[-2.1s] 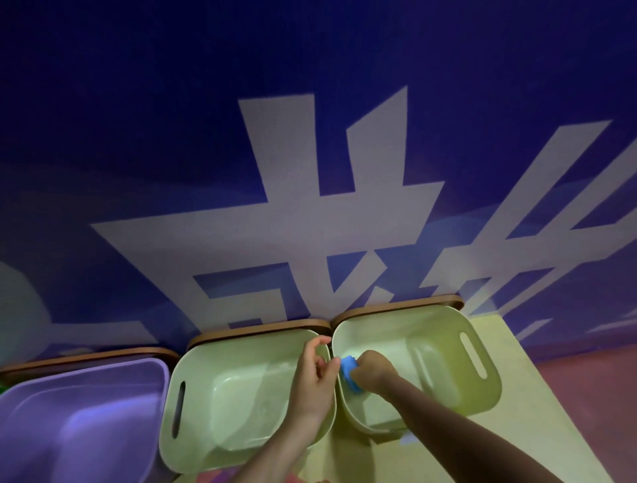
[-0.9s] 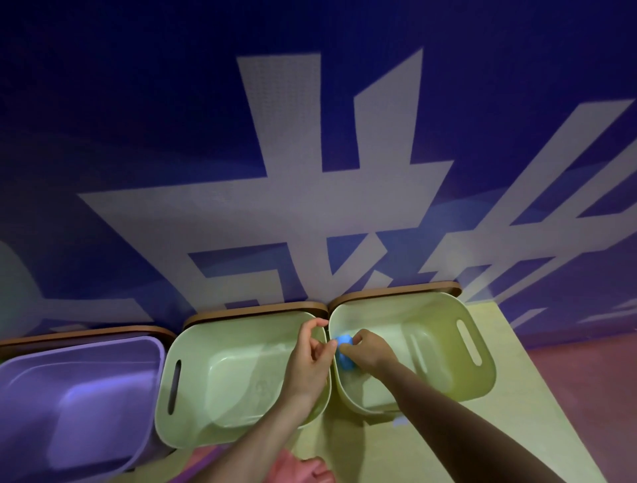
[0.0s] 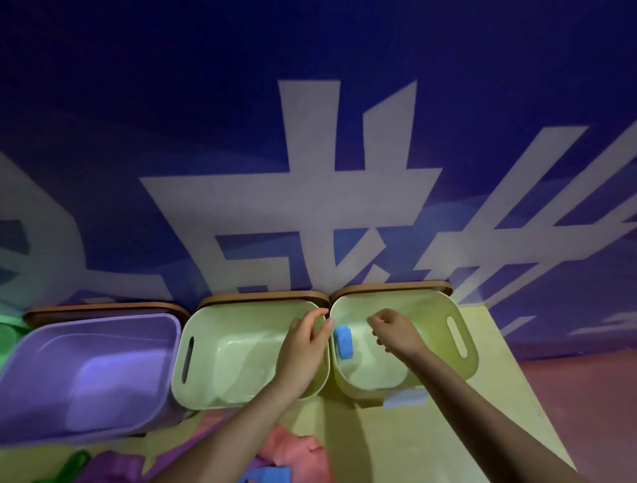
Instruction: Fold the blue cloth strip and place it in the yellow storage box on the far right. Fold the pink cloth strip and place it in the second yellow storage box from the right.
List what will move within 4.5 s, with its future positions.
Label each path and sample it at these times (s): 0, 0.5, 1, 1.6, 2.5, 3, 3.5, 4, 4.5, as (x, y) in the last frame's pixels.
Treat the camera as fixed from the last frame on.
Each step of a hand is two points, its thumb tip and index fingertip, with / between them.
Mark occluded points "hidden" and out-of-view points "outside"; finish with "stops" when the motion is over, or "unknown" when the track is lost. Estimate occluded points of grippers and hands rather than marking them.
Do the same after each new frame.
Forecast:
left hand: (331, 317)/(329, 307) (239, 419)/(241, 398) outside outside outside outside outside outside outside
right hand: (371, 317)/(369, 328) (297, 438)/(282, 461) outside outside outside outside outside outside outside

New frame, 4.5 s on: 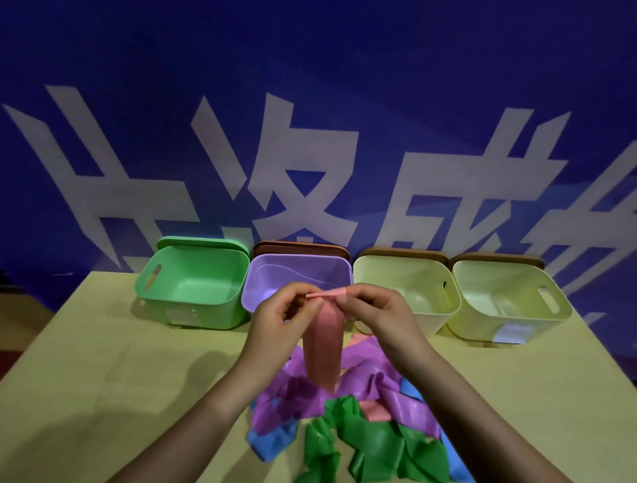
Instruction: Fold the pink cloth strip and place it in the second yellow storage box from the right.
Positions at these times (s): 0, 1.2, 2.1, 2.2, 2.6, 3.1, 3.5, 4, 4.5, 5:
pink cloth strip: (323, 339) (289, 289) (279, 292) (277, 292) (304, 303) (341, 327) (346, 344) (351, 333) (344, 376) (360, 362)
left hand: (321, 300)/(324, 295) (251, 231)/(265, 224) (227, 229)/(237, 228) (240, 234)/(250, 230) (303, 267)/(311, 273) (338, 348)/(343, 368) (342, 384)/(351, 372) (350, 314)/(357, 308) (330, 312)/(352, 311) (349, 315)/(357, 318)
right hand: (333, 299)/(331, 302) (300, 323)/(303, 328) (336, 342)/(340, 350) (333, 344)/(332, 343) (308, 273)/(310, 282) (373, 258)/(369, 263) (354, 283)/(351, 292) (351, 295)/(351, 297) (357, 318)/(341, 309) (374, 324)/(347, 307)

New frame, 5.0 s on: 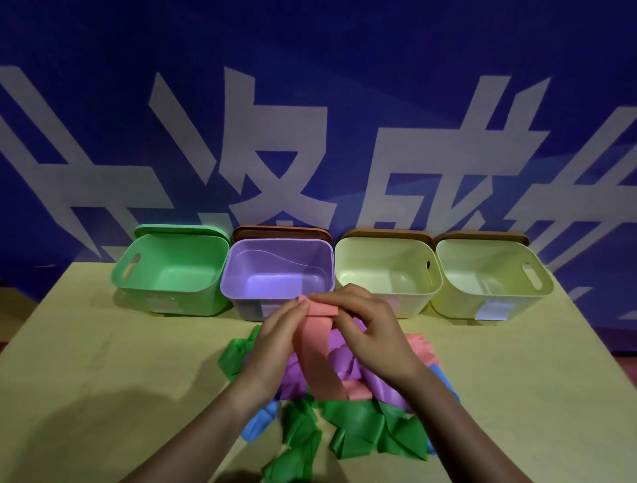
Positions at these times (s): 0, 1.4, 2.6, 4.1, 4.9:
pink cloth strip: (317, 347) (227, 362) (248, 307) (385, 349) (476, 341)
left hand: (314, 299)/(324, 302) (226, 320)/(244, 323) (245, 275)/(260, 280) (386, 310)/(394, 312) (457, 304)/(479, 302)
right hand: (339, 307)/(312, 291) (229, 330)/(226, 324) (257, 278)/(255, 263) (398, 312)/(387, 304) (481, 309)/(495, 320)

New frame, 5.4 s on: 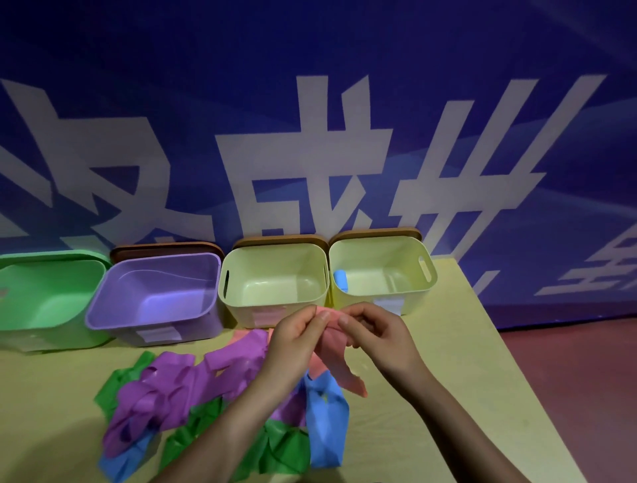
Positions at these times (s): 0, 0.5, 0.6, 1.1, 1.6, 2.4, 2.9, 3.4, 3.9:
pink cloth strip: (335, 351) (241, 385) (225, 397) (150, 398) (141, 392) (139, 373) (142, 373) (127, 361) (128, 377)
left hand: (331, 308)/(335, 322) (255, 332)/(269, 338) (232, 331)/(257, 332) (163, 343)/(184, 349) (148, 350)/(160, 351) (152, 331)/(171, 335) (151, 329)/(170, 335) (137, 320)/(151, 333) (132, 339)/(147, 346)
right hand: (337, 317)/(335, 322) (258, 333)/(260, 337) (243, 334)/(241, 331) (155, 361)/(156, 337) (165, 353)/(154, 358) (142, 336)/(137, 329) (157, 349)/(143, 330) (136, 334)/(133, 350) (152, 339)/(147, 342)

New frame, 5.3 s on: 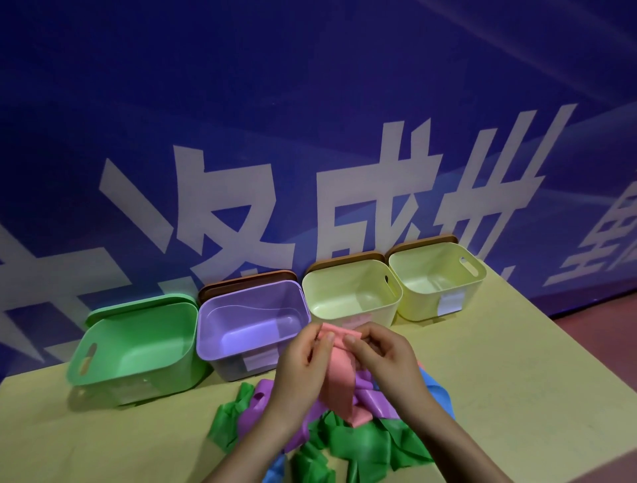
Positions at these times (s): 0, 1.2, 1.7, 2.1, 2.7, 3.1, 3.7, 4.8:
pink cloth strip: (339, 370) (332, 375) (324, 388) (342, 357) (348, 362) (339, 367) (332, 367) (333, 372)
left hand: (333, 333)/(337, 342) (341, 342)/(356, 352) (328, 341)/(355, 367) (334, 333)/(349, 339) (351, 332)/(362, 335) (341, 332)/(356, 335) (331, 326)/(346, 341) (334, 336)/(345, 349)
right hand: (346, 339)/(348, 351) (349, 330)/(342, 316) (351, 342)/(334, 331) (350, 335)/(343, 319) (352, 337)/(352, 346) (348, 336)/(347, 344) (348, 334)/(343, 330) (343, 342)/(340, 342)

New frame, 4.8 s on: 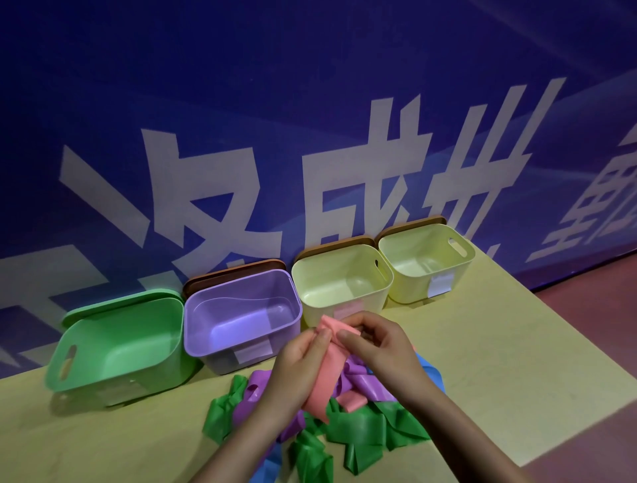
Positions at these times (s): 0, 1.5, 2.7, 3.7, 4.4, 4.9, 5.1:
pink cloth strip: (328, 365) (333, 365) (329, 358) (329, 335) (326, 330) (338, 334) (339, 333)
right hand: (338, 334)/(334, 334) (359, 341)/(337, 330) (337, 339)/(333, 336) (337, 326)/(336, 328) (341, 328)/(327, 317) (341, 333)/(349, 343) (345, 333)/(353, 342)

